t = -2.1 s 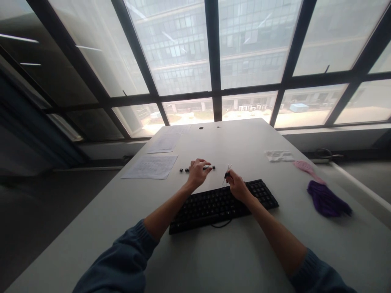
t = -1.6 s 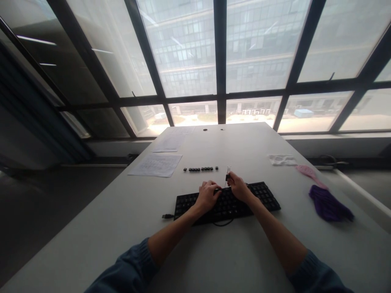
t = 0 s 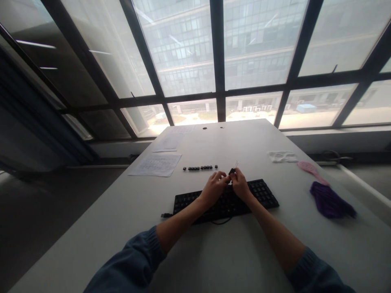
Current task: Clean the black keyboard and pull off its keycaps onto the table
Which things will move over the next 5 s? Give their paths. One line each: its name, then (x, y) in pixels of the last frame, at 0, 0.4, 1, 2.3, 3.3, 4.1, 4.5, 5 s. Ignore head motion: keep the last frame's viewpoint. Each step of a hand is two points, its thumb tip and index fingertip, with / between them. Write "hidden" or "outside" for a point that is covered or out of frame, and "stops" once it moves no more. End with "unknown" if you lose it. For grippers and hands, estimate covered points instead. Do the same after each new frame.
black wire keycap puller: (232, 172) (233, 171) (234, 169) (229, 181) (234, 174) (235, 172) (234, 175) (231, 182)
black keycap: (227, 179) (219, 163) stops
black keycap: hidden hidden hidden hidden (228, 180) (222, 166) stops
left hand: (226, 183)/(230, 180) (220, 163)/(220, 162) (218, 161)/(217, 158) (228, 190)/(229, 189) (227, 179)/(228, 177) (221, 166)/(221, 160) (220, 183)/(222, 182) (232, 190)/(232, 189)
right hand: (231, 174)/(230, 175) (232, 173)/(231, 175) (233, 172)/(231, 173) (229, 183)/(229, 185) (233, 176)/(232, 177) (234, 175)/(233, 175) (234, 178)/(233, 180) (233, 183)/(232, 186)

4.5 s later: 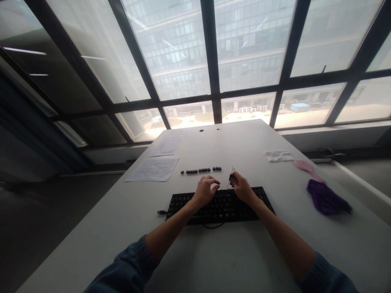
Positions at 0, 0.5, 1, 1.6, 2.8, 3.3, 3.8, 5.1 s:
black wire keycap puller: (232, 177) (229, 185) (233, 178) (236, 175) (238, 173) (238, 173) (238, 173) (233, 179)
black keycap: hidden hidden (229, 186) (231, 183) (233, 182) (223, 167) stops
left hand: (218, 185)/(220, 184) (230, 192)/(231, 191) (229, 188)/(231, 185) (229, 182)/(230, 183) (232, 184)/(233, 181) (224, 168)/(224, 166) (223, 164)/(223, 158) (226, 187)/(229, 185)
right hand: (232, 180)/(231, 182) (231, 185)/(230, 188) (233, 180)/(231, 181) (235, 177)/(234, 179) (238, 175)/(236, 177) (238, 175)/(236, 177) (238, 175)/(236, 177) (235, 182)/(233, 183)

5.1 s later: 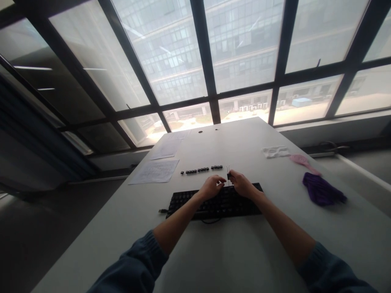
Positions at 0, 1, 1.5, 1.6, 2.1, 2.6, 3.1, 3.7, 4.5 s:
black wire keycap puller: (229, 176) (232, 183) (237, 175) (237, 175) (237, 174) (239, 173) (242, 170) (234, 181) (241, 173)
black keycap: hidden hidden (231, 182) (231, 182) (234, 182) (226, 165) stops
left hand: (223, 184)/(227, 182) (232, 191)/(233, 189) (231, 184)/(232, 182) (230, 185)/(233, 182) (232, 188)/(237, 184) (226, 166)/(227, 163) (226, 166)/(224, 159) (231, 187)/(234, 185) (237, 185)/(239, 180)
right hand: (231, 179)/(230, 180) (233, 184)/(232, 188) (236, 177)/(236, 178) (236, 177)/(235, 178) (236, 177)/(236, 177) (238, 175)/(237, 176) (241, 173)/(240, 173) (237, 182)/(235, 185) (240, 175)/(240, 176)

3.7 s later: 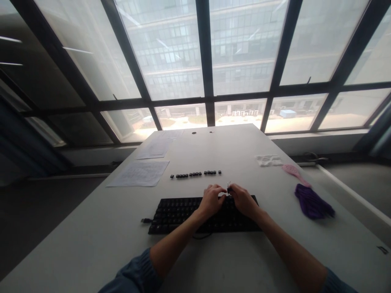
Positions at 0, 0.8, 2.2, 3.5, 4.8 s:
black wire keycap puller: (229, 190) (237, 182) (240, 179) stops
black keycap: hidden (231, 190) (223, 172) stops
black keycap: hidden hidden hidden (232, 188) (227, 172)
left hand: (226, 196)/(228, 194) (231, 195)/(234, 189) (217, 169)/(217, 164) (233, 191)/(235, 189) (228, 171)/(227, 169)
right hand: (232, 191)/(230, 195) (236, 184)/(236, 185) (239, 180)/(238, 182) (238, 184)/(237, 185) (240, 182)/(238, 182)

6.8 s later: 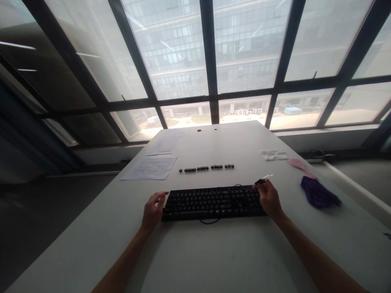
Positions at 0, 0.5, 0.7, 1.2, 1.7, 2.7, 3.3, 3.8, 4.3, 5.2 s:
black keyboard: (214, 203) (227, 201) stops
black wire keycap puller: (261, 181) (270, 184) (271, 183) (258, 186) (251, 200) (256, 178) (181, 187) (177, 194) (174, 203) (179, 195)
left hand: (164, 195)/(168, 194) (155, 196)/(161, 193) (155, 197)/(160, 194) (158, 197)/(164, 194) (162, 202)/(166, 195) (171, 205)/(175, 197) (172, 195)/(176, 190) (173, 197)/(179, 195) (176, 202)/(181, 197) (180, 202)/(179, 200)
right hand: (257, 183)/(257, 185) (264, 185)/(264, 185) (264, 185)/(266, 185) (255, 187)/(255, 186) (250, 202)/(246, 199) (250, 181)/(252, 180) (182, 189)/(180, 192) (179, 196)/(180, 200) (178, 205)/(175, 208) (181, 196)/(179, 200)

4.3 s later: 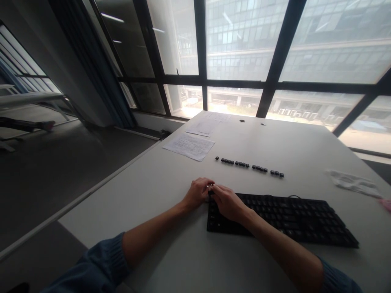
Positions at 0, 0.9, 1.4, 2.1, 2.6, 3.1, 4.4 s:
black wire keycap puller: (211, 191) (218, 184) (220, 179) (221, 178) (222, 177) (224, 176) (216, 189)
black keycap: hidden hidden (217, 189) (216, 189) (218, 187) (215, 161) (216, 162)
left hand: (210, 189)/(215, 186) (216, 192)/(215, 189) (215, 190)/(215, 186) (214, 191)/(217, 189) (215, 190)/(220, 188) (215, 161)/(216, 157) (217, 198)/(217, 196)
right hand: (215, 194)/(211, 197) (220, 186)/(218, 190) (221, 182)/(220, 185) (222, 182)/(220, 182) (223, 181)/(222, 182) (224, 180)/(223, 180) (220, 193)/(219, 197)

